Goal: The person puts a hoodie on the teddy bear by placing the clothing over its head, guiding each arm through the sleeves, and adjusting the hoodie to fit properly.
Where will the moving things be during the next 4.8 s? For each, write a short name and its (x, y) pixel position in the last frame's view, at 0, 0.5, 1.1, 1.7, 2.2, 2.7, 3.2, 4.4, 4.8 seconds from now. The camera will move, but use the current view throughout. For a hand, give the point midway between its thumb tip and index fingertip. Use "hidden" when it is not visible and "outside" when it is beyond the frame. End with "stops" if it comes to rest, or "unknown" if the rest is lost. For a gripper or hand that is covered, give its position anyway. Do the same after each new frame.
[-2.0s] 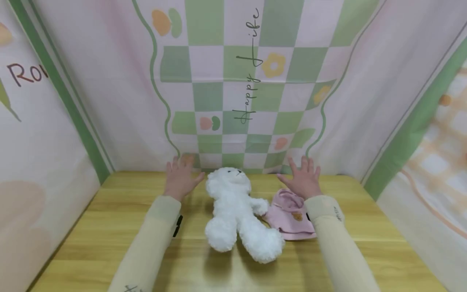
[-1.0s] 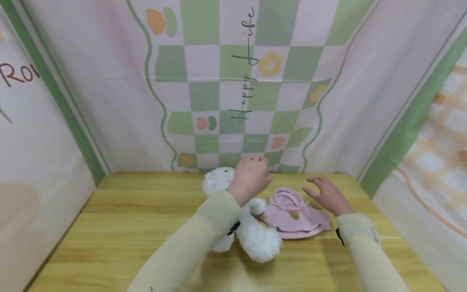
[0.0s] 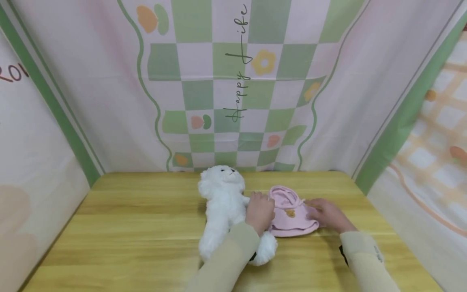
white plush teddy bear: (226, 211) (226, 211) (226, 211) (226, 211) (226, 211) (226, 211) (226, 211) (226, 211) (212, 202)
small pink hoodie: (290, 213) (289, 213) (291, 215) (290, 211) (286, 195) (270, 177) (243, 166) (215, 165) (211, 175)
left hand: (281, 211) (281, 220) (280, 218) (278, 215) (274, 196) (259, 173) (232, 160) (203, 160) (199, 173)
right hand: (315, 210) (314, 218) (317, 213) (315, 202) (312, 186) (295, 171) (272, 162) (244, 159) (236, 173)

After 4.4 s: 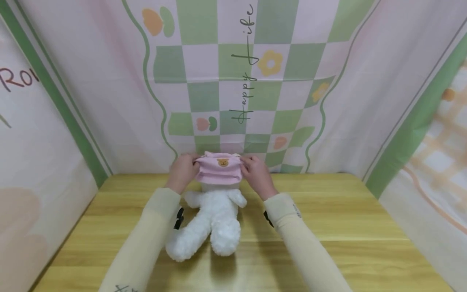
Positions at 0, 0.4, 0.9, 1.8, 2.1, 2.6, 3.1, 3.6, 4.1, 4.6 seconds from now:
white plush teddy bear: (217, 208) (215, 210) (216, 213) (233, 219) (234, 218) (225, 218) (225, 218) (234, 219) (238, 219) (230, 220)
small pink hoodie: (220, 169) (216, 178) (216, 179) (233, 186) (233, 184) (227, 172) (220, 177) (234, 181) (238, 177) (236, 168)
left hand: (209, 162) (205, 176) (205, 187) (221, 196) (224, 186) (215, 172) (212, 178) (230, 184) (232, 181) (230, 166)
right hand: (250, 162) (243, 175) (238, 184) (259, 193) (262, 186) (259, 174) (244, 179) (259, 185) (265, 177) (262, 167)

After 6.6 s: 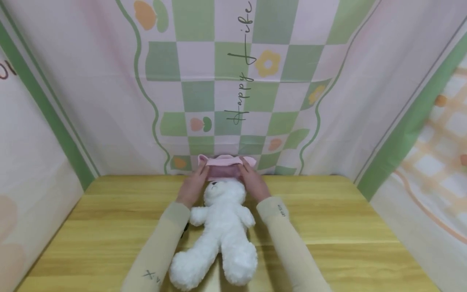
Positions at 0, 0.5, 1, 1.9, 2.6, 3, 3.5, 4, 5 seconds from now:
white plush teddy bear: (223, 223) (223, 223) (221, 224) (225, 224) (228, 223) (228, 224) (230, 224) (232, 224) (235, 225)
small pink hoodie: (225, 166) (224, 169) (224, 173) (224, 177) (227, 177) (229, 177) (232, 179) (230, 179) (231, 183)
left hand: (213, 173) (212, 181) (217, 190) (222, 195) (227, 193) (227, 194) (227, 195) (227, 195) (234, 197)
right hand: (248, 169) (247, 177) (249, 182) (248, 189) (252, 195) (255, 196) (256, 197) (257, 198) (253, 199)

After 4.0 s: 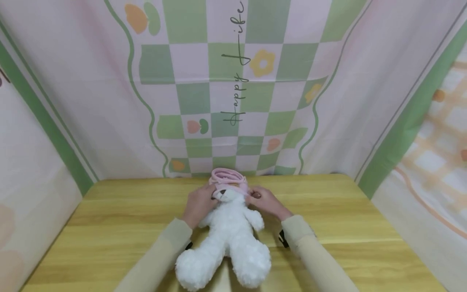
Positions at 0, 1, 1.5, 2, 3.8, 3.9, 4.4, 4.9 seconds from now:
small pink hoodie: (229, 181) (229, 185) (230, 186) (230, 188) (230, 189) (230, 189) (230, 189) (232, 194)
left hand: (226, 197) (233, 198) (237, 196) (235, 198) (235, 218) (235, 217) (234, 210) (233, 210)
right hand: (256, 199) (252, 200) (249, 193) (250, 198) (259, 199) (258, 199) (249, 204) (250, 207)

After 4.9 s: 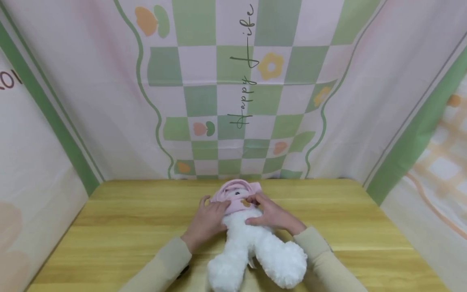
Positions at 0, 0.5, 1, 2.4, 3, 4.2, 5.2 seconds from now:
left hand: (238, 214) (242, 218) (242, 219) (243, 216) (244, 212) (245, 218) (248, 226)
right hand: (256, 211) (260, 216) (270, 208) (263, 219) (260, 219) (262, 225) (266, 221)

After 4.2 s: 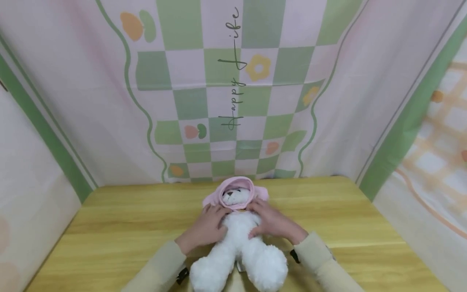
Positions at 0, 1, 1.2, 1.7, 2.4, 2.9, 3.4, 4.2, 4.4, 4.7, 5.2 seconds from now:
white plush teddy bear: (239, 231) (238, 230) (235, 231) (235, 230) (235, 232) (234, 231) (234, 230) (235, 230) (233, 228) (228, 230) (223, 230)
small pink hoodie: (236, 195) (233, 196) (231, 196) (233, 196) (235, 199) (233, 198) (231, 196) (232, 186) (229, 185) stops
left hand: (240, 219) (242, 227) (238, 225) (228, 204) (233, 209) (235, 218) (239, 229) (231, 229) (228, 226) (217, 213) (223, 217)
right hand: (256, 225) (260, 221) (261, 219) (260, 219) (260, 218) (264, 213) (264, 213) (255, 200) (252, 199) (246, 198) (239, 196)

